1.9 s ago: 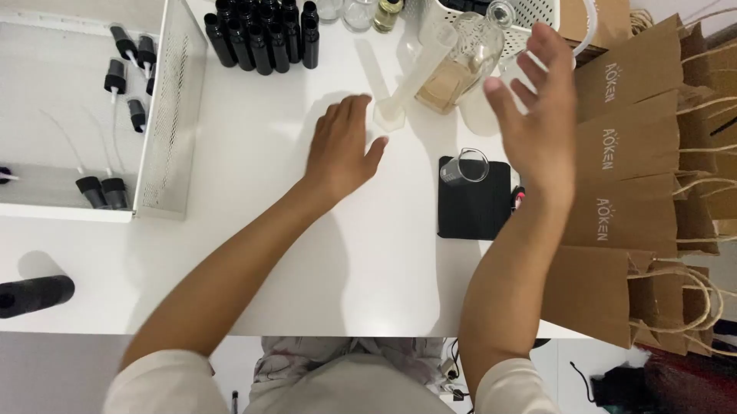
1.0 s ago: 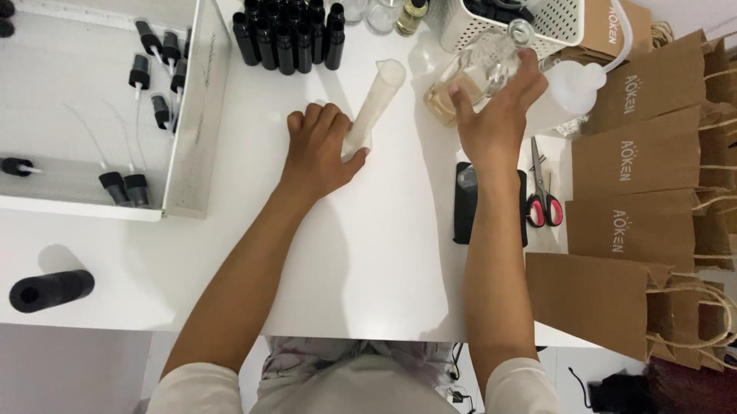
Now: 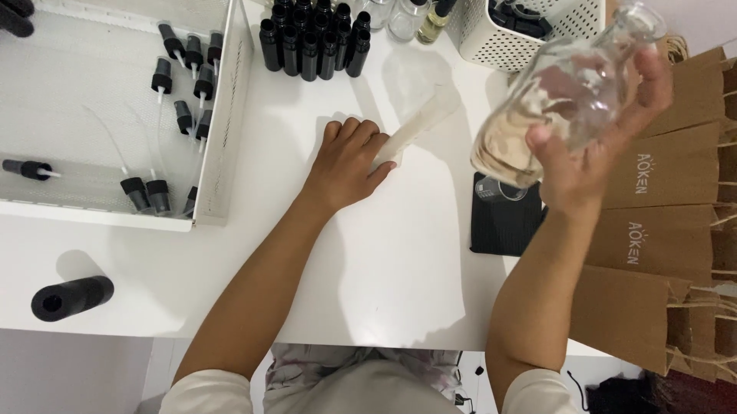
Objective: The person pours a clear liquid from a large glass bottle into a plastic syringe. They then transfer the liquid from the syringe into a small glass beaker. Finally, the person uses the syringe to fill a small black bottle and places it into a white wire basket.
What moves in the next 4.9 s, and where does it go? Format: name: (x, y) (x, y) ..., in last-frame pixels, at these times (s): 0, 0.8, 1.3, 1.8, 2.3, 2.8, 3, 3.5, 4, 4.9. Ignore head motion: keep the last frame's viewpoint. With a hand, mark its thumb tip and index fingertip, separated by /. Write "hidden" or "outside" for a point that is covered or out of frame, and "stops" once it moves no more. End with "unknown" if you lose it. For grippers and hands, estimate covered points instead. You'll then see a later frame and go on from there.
large clear glass bottle: (558, 106) (499, 162) (513, 160) (519, 161) (521, 158) (521, 157) stops
right hand: (542, 123)/(646, 63) (475, 188)/(494, 117) (494, 192)/(495, 105) (499, 189)/(498, 103) (501, 190)/(495, 98) (500, 189)/(492, 98) (500, 191)/(492, 97) stops

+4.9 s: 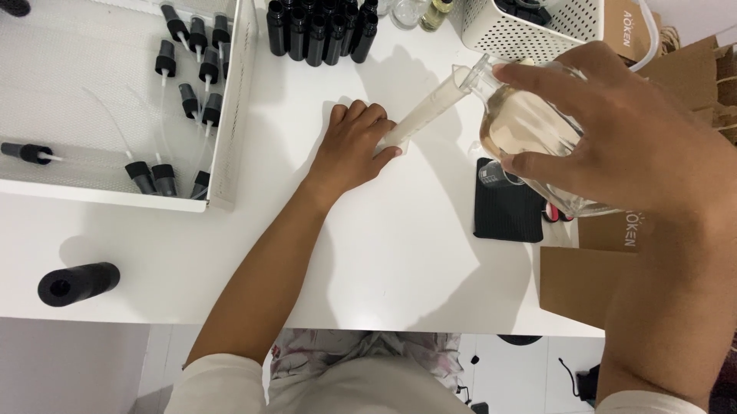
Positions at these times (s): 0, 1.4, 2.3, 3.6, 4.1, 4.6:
large clear glass bottle: (539, 131) (540, 131) (540, 131) (505, 98) (496, 86) (497, 85)
right hand: (516, 170)/(500, 72) (515, 166)/(500, 73) (516, 168)/(500, 68) (486, 118)/(521, 52) (476, 101)/(519, 53) (527, 90)/(596, 42)

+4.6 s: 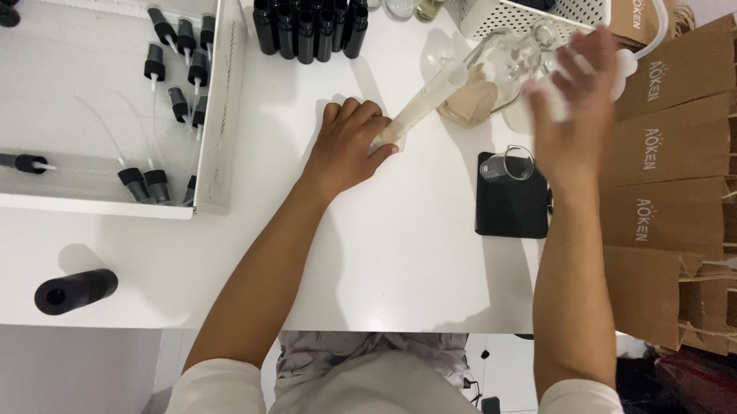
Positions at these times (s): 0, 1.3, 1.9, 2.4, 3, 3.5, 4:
white plastic squeeze wash bottle: (558, 98) (626, 139) (532, 188) (540, 189) (547, 188) stops
right hand: (528, 82)/(599, 28) (599, 147)/(702, 113) (511, 203)/(572, 136) (514, 197)/(572, 143) (518, 194)/(579, 137) stops

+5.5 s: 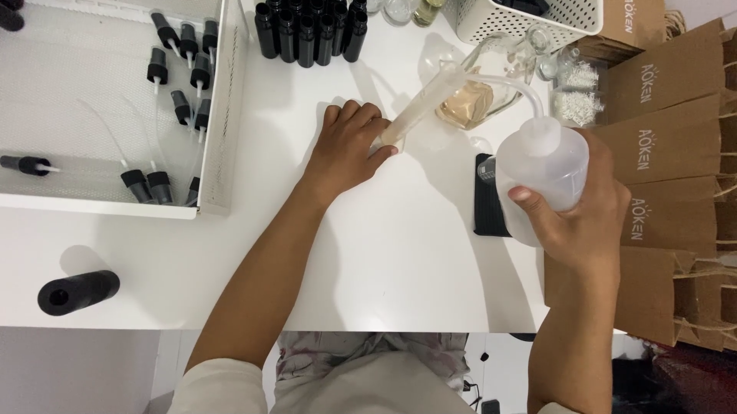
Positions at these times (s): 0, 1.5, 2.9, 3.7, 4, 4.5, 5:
translucent plastic graduated cylinder: (417, 112) (417, 111) (418, 106) (443, 112) (506, 154) (498, 167) (493, 169)
white plastic squeeze wash bottle: (540, 178) (564, 112) (558, 103) stops
small glass beaker: (487, 170) (487, 170) (431, 181) (369, 118) (386, 120) (413, 144) (416, 149)
left hand: (394, 149)/(382, 134) (392, 150)/(383, 134) (434, 208)/(425, 149) (395, 137)/(369, 93) (413, 139)/(390, 97) (426, 166)/(412, 122) (430, 175)/(416, 126)
right hand: (517, 190)/(573, 133) (570, 99)/(628, 85) (408, 193)/(465, 142) (449, 116)/(447, 81) (507, 158)/(495, 116) (493, 177)/(489, 159) (486, 171)/(483, 160)

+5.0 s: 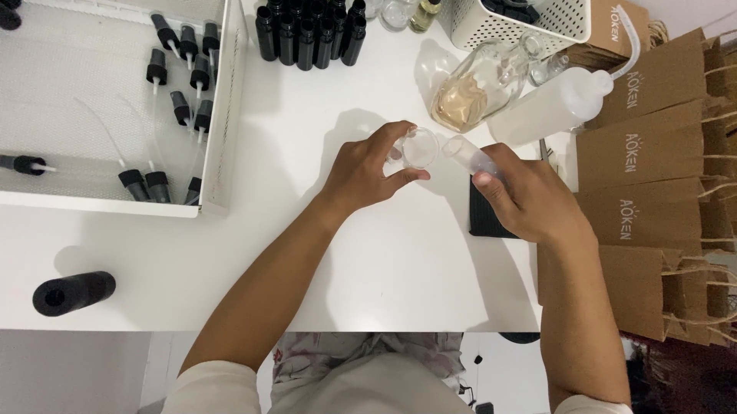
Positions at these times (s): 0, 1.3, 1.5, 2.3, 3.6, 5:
translucent plastic graduated cylinder: (488, 170) (487, 165) (491, 165) (516, 160) (523, 158) (464, 163)
right hand: (481, 172)/(478, 162) (480, 167)/(483, 168) (484, 169)/(496, 171) (501, 163)/(519, 166) (510, 163)/(529, 160) (460, 170)/(470, 170)

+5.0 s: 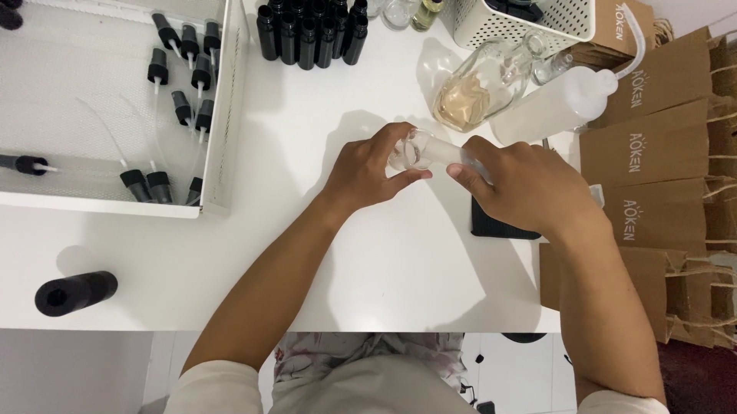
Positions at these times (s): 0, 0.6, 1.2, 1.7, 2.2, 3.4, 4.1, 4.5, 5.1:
translucent plastic graduated cylinder: (466, 162) (466, 160) (489, 120) (446, 91) stops
small glass beaker: (411, 152) (409, 148) (402, 146) (403, 148) (411, 155) (459, 173) (459, 173) (451, 176) (445, 179)
small black bottle: (306, 48) (306, 48) (306, 48) (306, 48) (306, 48) (306, 48) (310, 82) (330, 129) (329, 123)
left hand: (425, 175)/(410, 133) (425, 173)/(408, 131) (423, 165)/(400, 124) (422, 165)/(399, 124) (432, 179)/(408, 131) (316, 67)/(313, 20) (319, 82)/(318, 79) (348, 138)/(341, 123) (348, 133)/(336, 111)
right hand: (462, 170)/(472, 169) (461, 168)/(472, 167) (483, 123)/(487, 95) (446, 88)/(460, 60) (451, 147)/(480, 124) (443, 184)/(466, 160) (442, 185)/(464, 160) (434, 191)/(457, 164) (430, 194)/(450, 165)

